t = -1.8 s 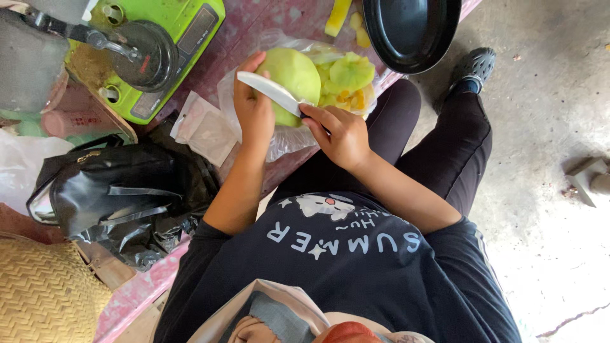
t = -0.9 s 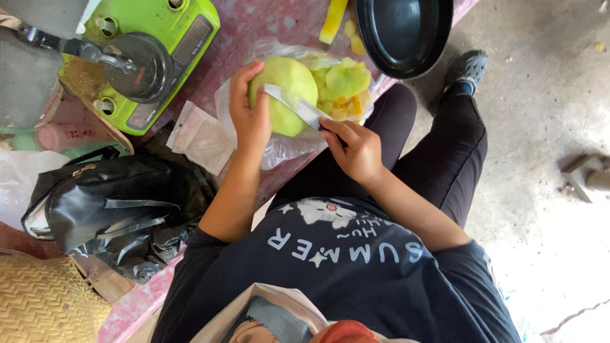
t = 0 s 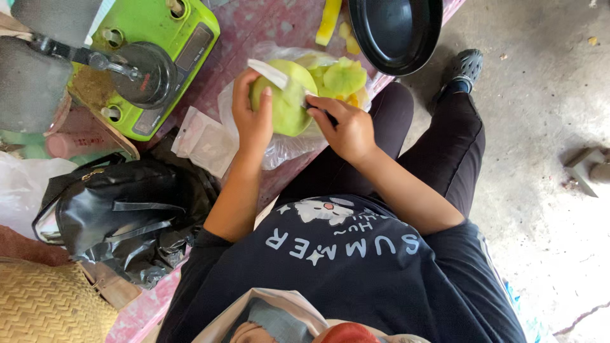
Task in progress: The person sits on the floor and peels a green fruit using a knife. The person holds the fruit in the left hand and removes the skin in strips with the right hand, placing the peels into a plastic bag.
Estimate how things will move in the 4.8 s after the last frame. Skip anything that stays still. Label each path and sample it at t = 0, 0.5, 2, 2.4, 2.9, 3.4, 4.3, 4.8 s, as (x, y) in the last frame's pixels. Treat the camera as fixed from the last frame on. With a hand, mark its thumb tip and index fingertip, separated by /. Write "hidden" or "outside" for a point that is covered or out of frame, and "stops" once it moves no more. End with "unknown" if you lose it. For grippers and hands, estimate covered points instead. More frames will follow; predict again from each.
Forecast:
kitchen knife with dark handle: (296, 91) (330, 102) (328, 95) (303, 129) (312, 123) (304, 135) (307, 126) (313, 128)
left hand: (267, 88)/(259, 73) (265, 88)/(259, 68) (271, 82)/(256, 65) (265, 74)/(255, 61) (265, 90)/(245, 76) (254, 89)/(248, 70) (258, 88)/(261, 73) (258, 89)/(258, 76)
right hand: (310, 111)/(311, 99) (344, 104)/(335, 110) (335, 118)/(335, 100) (320, 140)/(317, 133) (327, 137)/(325, 132) (318, 148)/(314, 141) (321, 140)/(318, 131) (325, 138)/(324, 130)

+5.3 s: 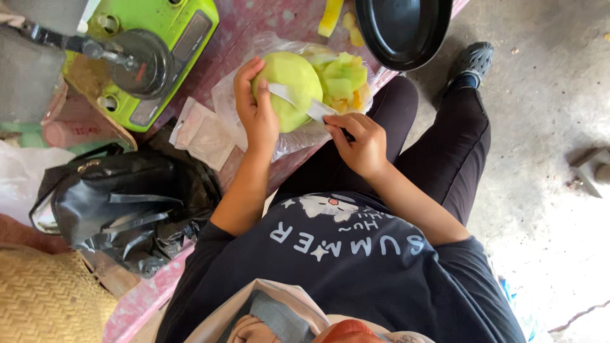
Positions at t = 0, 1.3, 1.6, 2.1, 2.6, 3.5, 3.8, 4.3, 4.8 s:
round green fruit: (287, 91) (290, 90) (292, 92) (291, 91) (290, 92) (290, 96) (287, 101) stops
kitchen knife with dark handle: (315, 110) (323, 95) (314, 83) (311, 72) (313, 68) (319, 82) (310, 76) (311, 74) (315, 76)
left hand: (264, 84)/(263, 64) (283, 87)/(268, 63) (286, 88)/(270, 64) (286, 90)/(272, 63) (289, 93)/(274, 66) (285, 104)/(274, 75) (279, 109)/(269, 78) stops
right hand: (327, 125)/(327, 118) (337, 113)/(336, 104) (329, 102)/(328, 94) (328, 94)/(327, 86) (331, 89)/(329, 62) (340, 106)/(335, 84) (327, 96)/(320, 74) (324, 90)/(315, 70) (329, 94)/(319, 73)

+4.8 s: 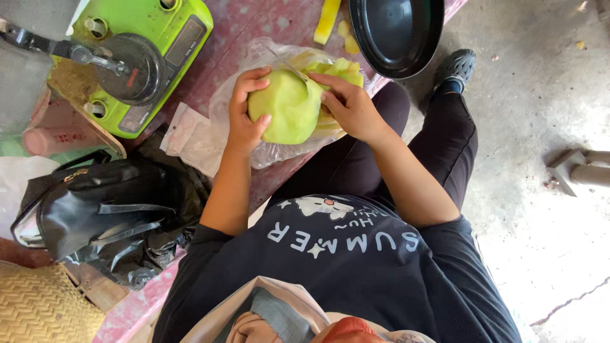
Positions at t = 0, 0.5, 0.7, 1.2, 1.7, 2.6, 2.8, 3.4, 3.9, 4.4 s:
round green fruit: (284, 106) (285, 109) (283, 101) (271, 88) (271, 88) (271, 88) (271, 88) (271, 88) (275, 96) (278, 95)
kitchen knife with dark handle: (307, 79) (306, 77) (298, 60) (222, 76) (227, 70) (233, 71) (234, 71) (236, 72) (300, 72) (330, 90)
wide green peel strip: hidden hidden (295, 70) (239, 98) (240, 91) (235, 110) (238, 95) hidden hidden hidden
left hand: (271, 113)/(266, 83) (275, 114)/(267, 85) (281, 102)/(269, 73) (211, 115)/(230, 100) (241, 116)/(231, 101) (241, 111)/(231, 105) (237, 102)/(226, 84) (253, 143)/(238, 145) (283, 121)/(258, 89) (293, 121)/(255, 67)
right hand: (321, 96)/(311, 76) (321, 87)/(309, 69) (321, 85)/(311, 64) (256, 101)/(233, 80) (253, 92)/(240, 70) (253, 89)/(251, 63) (254, 89)/(251, 62) (256, 88)/(254, 63) (296, 60)/(291, 40) (342, 104)/(338, 99)

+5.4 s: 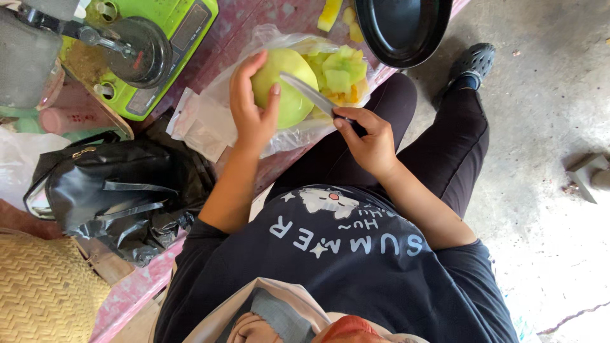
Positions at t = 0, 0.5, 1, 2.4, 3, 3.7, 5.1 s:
kitchen knife with dark handle: (324, 104) (307, 115) (288, 98) (311, 97) (313, 90) (307, 73) (271, 66)
thin green peel strip: hidden hidden hidden (300, 85) (298, 79) (303, 74) (265, 76)
left hand: (274, 81)/(261, 58) (252, 76)/(253, 56) (258, 80)/(260, 60) (263, 78)/(264, 63) (258, 77)/(260, 63) (264, 76)/(263, 64) (241, 83)/(242, 80)
right hand: (337, 122)/(339, 112) (321, 131)/(322, 118) (305, 114)/(305, 101) (327, 121)/(330, 107) (330, 115)/(333, 98) (324, 100)/(324, 70) (298, 97)/(285, 61)

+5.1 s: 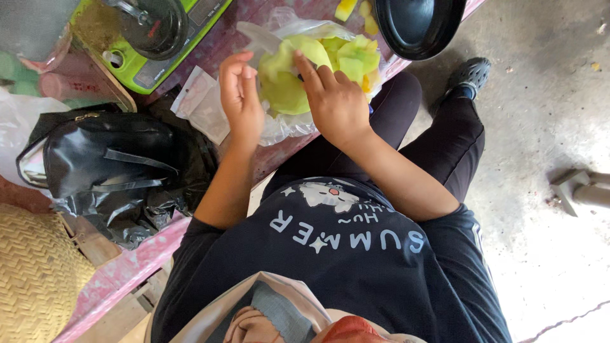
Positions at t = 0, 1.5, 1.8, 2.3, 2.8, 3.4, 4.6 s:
round green fruit: (295, 74) (299, 70) (300, 67) (303, 68) (302, 68) (309, 68) (308, 72)
kitchen knife with dark handle: (284, 53) (360, 61) (315, 86) (304, 84) (310, 101) (328, 96) (325, 57)
left hand: (251, 69)/(252, 67) (312, 105)/(296, 52) (315, 108)/(286, 44) (313, 105)/(279, 45) (313, 109)/(278, 47) (317, 106)/(282, 46) (318, 108)/(291, 53)
right hand: (307, 88)/(299, 49) (366, 69)/(359, 57) (330, 106)/(330, 92) (317, 104)/(320, 89) (322, 121)/(323, 104) (339, 117)/(343, 101) (338, 81)/(339, 51)

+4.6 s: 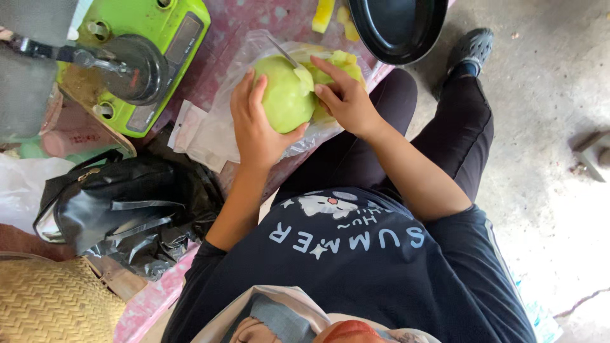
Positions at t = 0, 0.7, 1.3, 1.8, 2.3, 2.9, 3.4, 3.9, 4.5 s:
kitchen knife with dark handle: (302, 71) (288, 68) (276, 84) (277, 79) (304, 69) (283, 120) (272, 110) (279, 100) (303, 99)
small green peel strip: (304, 79) (289, 80) (266, 91) (214, 109) hidden hidden hidden hidden hidden
left hand: (303, 122)/(262, 78) (305, 126)/(264, 81) (258, 99)/(246, 94) (223, 121)/(210, 111) (287, 133)/(247, 91) (305, 121)/(238, 82) (305, 120)/(246, 81) (308, 123)/(248, 84) (308, 119)/(250, 84)
right hand: (319, 92)/(315, 61) (318, 99)/(306, 79) (299, 107)/(290, 73) (297, 101)/(292, 65) (317, 84)/(316, 60) (298, 137)/(298, 123) (288, 128)/(283, 111) (297, 119)/(296, 107) (320, 120)/(322, 110)

